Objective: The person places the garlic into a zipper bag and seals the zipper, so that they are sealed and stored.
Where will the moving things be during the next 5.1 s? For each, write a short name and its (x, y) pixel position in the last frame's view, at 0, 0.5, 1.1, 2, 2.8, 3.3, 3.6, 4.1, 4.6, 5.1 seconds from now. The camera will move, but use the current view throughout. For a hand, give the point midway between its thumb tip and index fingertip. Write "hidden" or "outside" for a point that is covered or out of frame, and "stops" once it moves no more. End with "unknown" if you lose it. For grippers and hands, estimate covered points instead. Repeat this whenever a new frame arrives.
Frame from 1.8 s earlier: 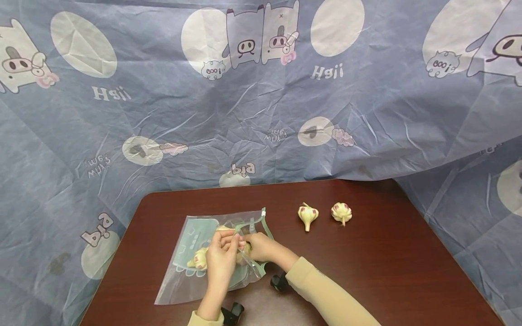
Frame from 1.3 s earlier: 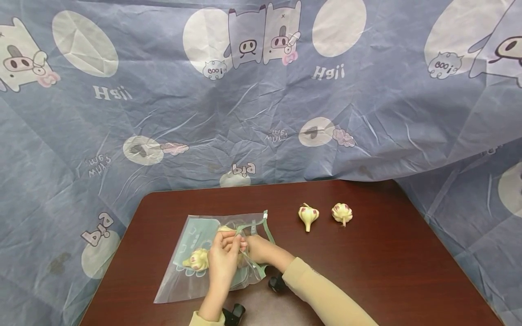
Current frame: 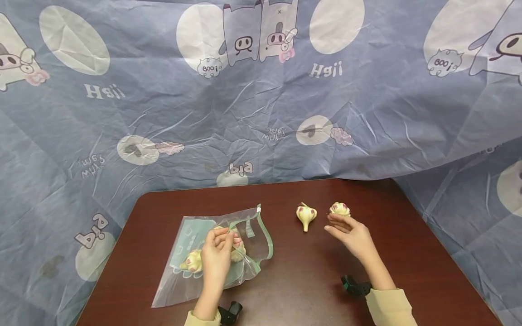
garlic bulb: (339, 211) (339, 211) (339, 211) (340, 213) (303, 216) (262, 239) (253, 243) (241, 250) hidden hidden
right hand: (333, 221) (356, 218) (347, 209) (348, 213) (310, 219) (269, 242) (259, 245) (253, 250) (251, 256) (252, 245)

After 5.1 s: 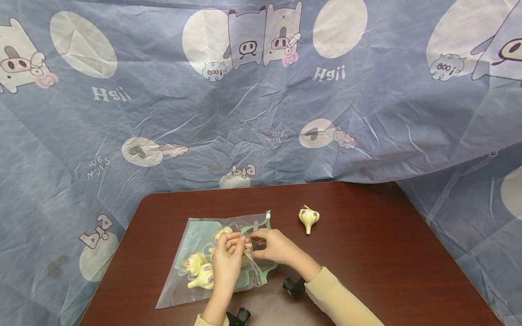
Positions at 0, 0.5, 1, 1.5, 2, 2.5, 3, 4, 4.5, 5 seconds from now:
garlic bulb: (308, 216) (308, 216) (308, 216) (308, 216) (307, 217) (305, 218) (276, 237) (248, 255) hidden hidden
right hand: (255, 246) (295, 224) (321, 216) (314, 214) (312, 217) (308, 218) (278, 238) (251, 256) unknown

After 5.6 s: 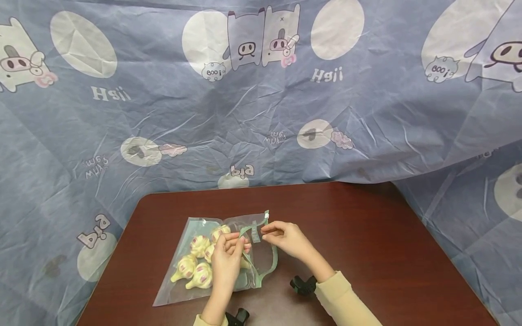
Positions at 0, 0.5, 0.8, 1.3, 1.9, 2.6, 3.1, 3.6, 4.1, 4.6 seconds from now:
clear zipper bag with green seal: (217, 257) (217, 258) (218, 258) (220, 260) (226, 262) (229, 265) stops
garlic bulb: (210, 253) (210, 253) (211, 253) (216, 254) stops
garlic bulb: (243, 262) (243, 262) (245, 264) (241, 264) (235, 263) hidden hidden (250, 277) stops
garlic bulb: (187, 266) (187, 266) (187, 267) (188, 268) (192, 267) (197, 265) (199, 266) (204, 266) stops
garlic bulb: (199, 245) (199, 245) (200, 246) (200, 246) (204, 245) (209, 245) (212, 245) (218, 246) stops
garlic bulb: (220, 234) (220, 234) (221, 234) (222, 235) (226, 237) (231, 238) stops
left hand: (247, 237) (248, 238) (252, 240) (261, 250) (277, 267) (270, 254) (276, 222) (289, 221) stops
right hand: (268, 234) (281, 219) (275, 222) (275, 224) (279, 221) (282, 229) (282, 231) (283, 232) (285, 231) (286, 225)

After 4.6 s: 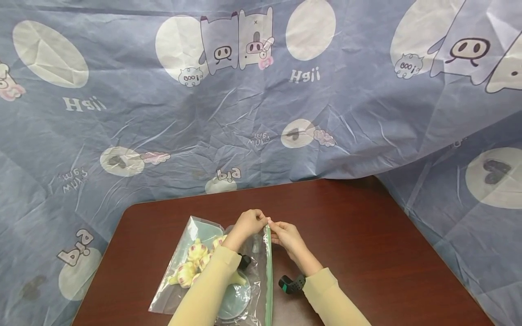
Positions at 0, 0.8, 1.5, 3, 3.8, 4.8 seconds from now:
clear zipper bag with green seal: (218, 273) (218, 274) (218, 273) (223, 272) (235, 265) hidden
garlic bulb: (237, 280) (237, 278) (236, 276) (240, 276) (244, 266) hidden
garlic bulb: (219, 243) (219, 242) (219, 241) (221, 242) (231, 244) hidden
left hand: (273, 222) (272, 220) (271, 218) (273, 217) (250, 208) unknown
right hand: (273, 225) (273, 243) (273, 283) (275, 283) (289, 271) unknown

